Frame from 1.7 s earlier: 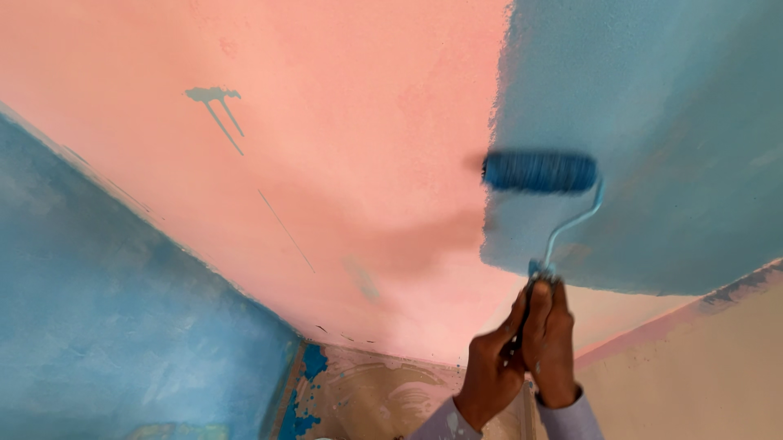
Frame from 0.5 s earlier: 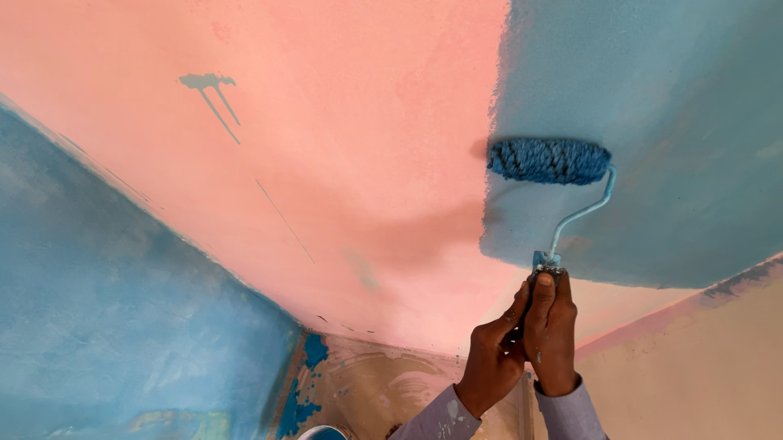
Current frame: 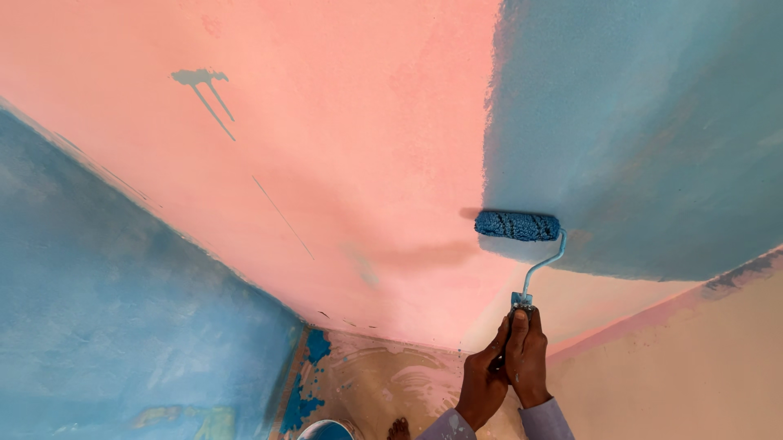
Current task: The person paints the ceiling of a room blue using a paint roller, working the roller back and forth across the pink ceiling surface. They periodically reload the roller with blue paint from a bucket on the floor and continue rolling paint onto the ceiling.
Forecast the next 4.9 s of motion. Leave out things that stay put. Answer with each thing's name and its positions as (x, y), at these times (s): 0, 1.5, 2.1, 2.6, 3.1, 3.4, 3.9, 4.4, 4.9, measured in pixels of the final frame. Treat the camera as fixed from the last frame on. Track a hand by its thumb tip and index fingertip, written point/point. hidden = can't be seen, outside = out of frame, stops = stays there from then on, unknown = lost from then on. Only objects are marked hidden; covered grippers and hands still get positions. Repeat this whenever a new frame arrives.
blue paint roller: (517, 225) (545, 221) (570, 212) (575, 229) (567, 252) (580, 238) (572, 253) (636, 195) (725, 129)
left hand: (500, 369)/(507, 316) (528, 376)/(534, 325) (547, 381)/(556, 326) (555, 389)/(564, 341) (555, 400)/(560, 350) (568, 397)/(574, 346) (562, 398)/(564, 350) (602, 384)/(616, 325) (667, 354)/(677, 290)
right hand: (521, 310)/(511, 319) (552, 316)/(536, 325) (579, 317)/(556, 323) (586, 329)/(563, 335) (580, 341)/(561, 350) (597, 336)/(576, 345) (587, 341)/(572, 350) (650, 314)/(617, 322) (729, 280)/(678, 293)

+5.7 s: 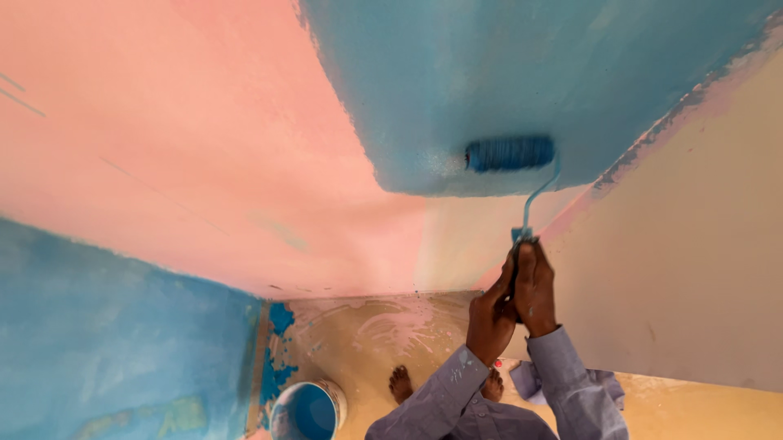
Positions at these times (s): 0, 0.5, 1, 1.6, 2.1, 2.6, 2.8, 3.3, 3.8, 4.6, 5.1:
blue paint roller: (510, 154) (518, 139) (532, 135) (532, 176) (554, 172) (581, 154) (557, 185) (581, 173) (556, 152) outside (610, 102)
left hand: (507, 306)/(511, 260) (513, 301)/(518, 251) (526, 303)/(530, 255) (532, 317)/(534, 275) (549, 313)/(552, 273) (563, 307)/(566, 266) (555, 319)/(558, 284) (567, 332)/(564, 287) (549, 301)/(553, 277) (543, 209)/(554, 165) (545, 267)/(560, 236)
right hand: (529, 243)/(514, 256) (539, 236)/(525, 249) (550, 238)/(533, 249) (551, 257)/(534, 269) (570, 256)/(549, 267) (590, 251)/(567, 263) (574, 263)/(554, 279) (593, 288)/(583, 282) (544, 274)/(569, 247) (577, 158)/(617, 113) (561, 236)/(598, 202)

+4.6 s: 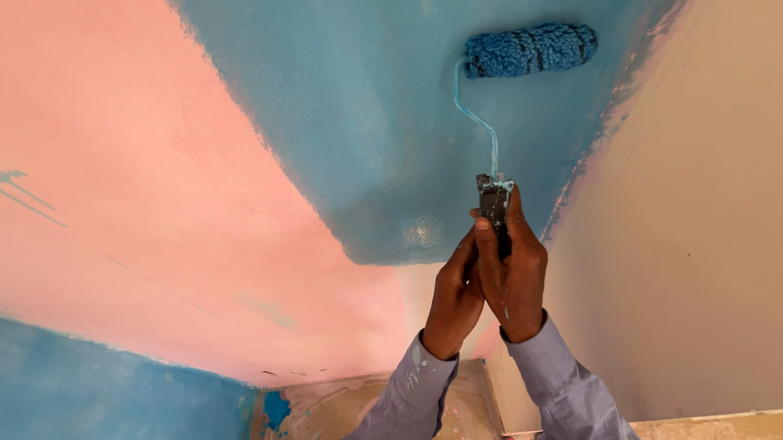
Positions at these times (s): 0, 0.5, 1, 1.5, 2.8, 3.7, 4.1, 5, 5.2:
blue paint roller: (530, 50) (526, 174) outside (566, 116) (548, 171) (534, 199) (566, 114) outside outside
left hand: (482, 267)/(484, 229) (505, 321)/(513, 290) (552, 238)/(551, 196) (553, 290)/(549, 257) (527, 325)/(523, 292) (522, 338)/(523, 313) (537, 295)/(534, 260) (618, 90)/(626, 26) (622, 83)/(626, 21)
right hand: (486, 223)/(511, 185) (507, 289)/(534, 256) (555, 190)/(586, 145) (543, 252)/(564, 214) (529, 287)/(541, 256) (523, 304)/(535, 276) (543, 249)/(559, 213) outside outside

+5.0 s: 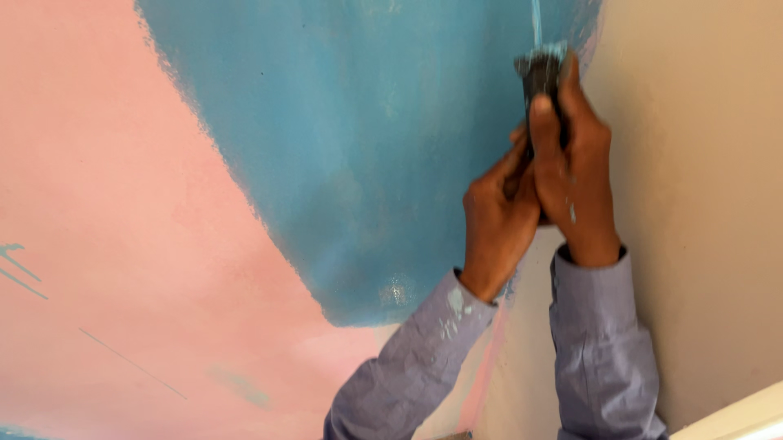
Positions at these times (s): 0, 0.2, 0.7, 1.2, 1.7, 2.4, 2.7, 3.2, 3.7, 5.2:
blue paint roller: (538, 61) (538, 57) (536, 45) (516, 25) outside (467, 122) outside (424, 115) (385, 118) (355, 85)
left hand: (534, 171)/(532, 128) (535, 166)/(531, 125) (532, 161)/(530, 123) (505, 154)/(506, 117) (490, 179)/(490, 144) (450, 295)/(451, 264) (441, 211)/(440, 174) (411, 301)/(413, 268) (399, 245)/(399, 211) (363, 291)/(357, 254)
right hand: (535, 102)/(558, 44) (533, 104)/(557, 46) (530, 100)/(556, 45) (507, 93)/(524, 42) (490, 125)/(507, 75) (450, 257)/(473, 218) (431, 160)/(456, 108) (403, 257)/(424, 219) (384, 188)/(409, 141) (348, 243)/(369, 203)

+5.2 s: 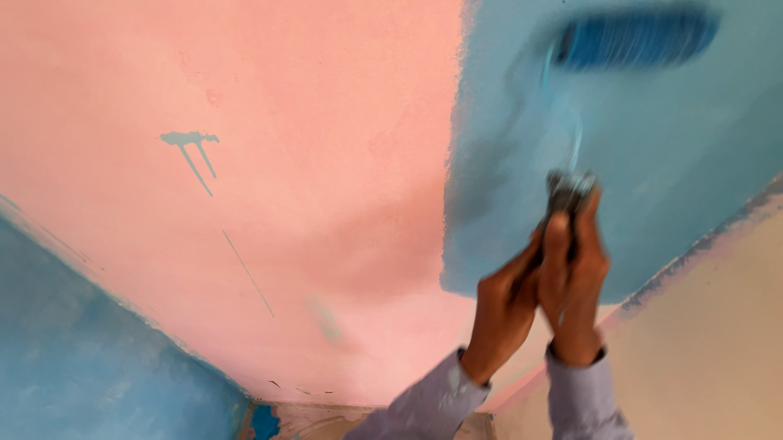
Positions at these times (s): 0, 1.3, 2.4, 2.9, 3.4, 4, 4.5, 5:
blue paint roller: (636, 39) (513, 186) (497, 217) (496, 256) (520, 262) (523, 281) (521, 290) (524, 288)
left hand: (536, 270)/(539, 230) (473, 337)/(475, 312) (459, 367)/(461, 339) (464, 396)/(465, 366) (476, 409)/(481, 377) (488, 427)/(493, 397) stops
right hand: (561, 218)/(593, 180) (480, 301)/(496, 272) (470, 325)/(482, 298) (476, 354)/(484, 329) (492, 364)/(502, 338) (502, 379)/(509, 357) stops

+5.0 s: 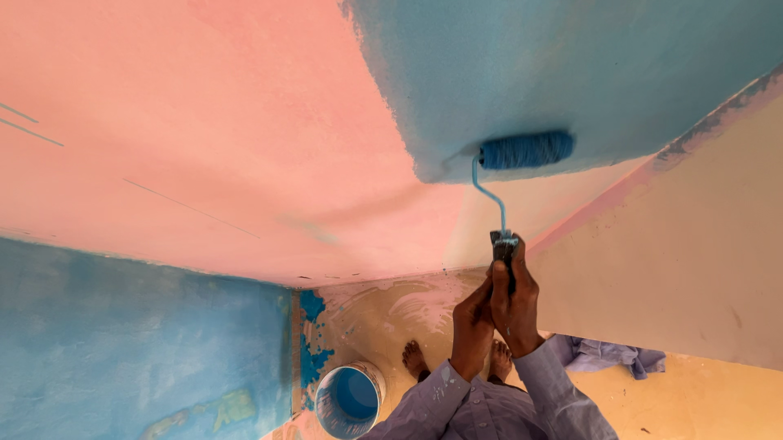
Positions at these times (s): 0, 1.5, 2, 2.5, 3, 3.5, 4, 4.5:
blue paint roller: (526, 150) (510, 143) (534, 65) outside (475, 155) (526, 28) (537, 78) (585, 39)
left hand: (493, 304)/(495, 278) (481, 285)/(483, 264) (475, 263)/(477, 231) (459, 214)/(462, 176) (462, 291)/(458, 267) (491, 201)/(493, 152) (503, 261)/(505, 235) (509, 256)/(511, 220)
right hand: (502, 264)/(513, 237) (484, 254)/(498, 226) (487, 222)/(511, 183) (471, 158)/(508, 100) (458, 258)/(466, 233) (517, 134)/(554, 65) (510, 224)/(523, 189) (533, 215)/(556, 173)

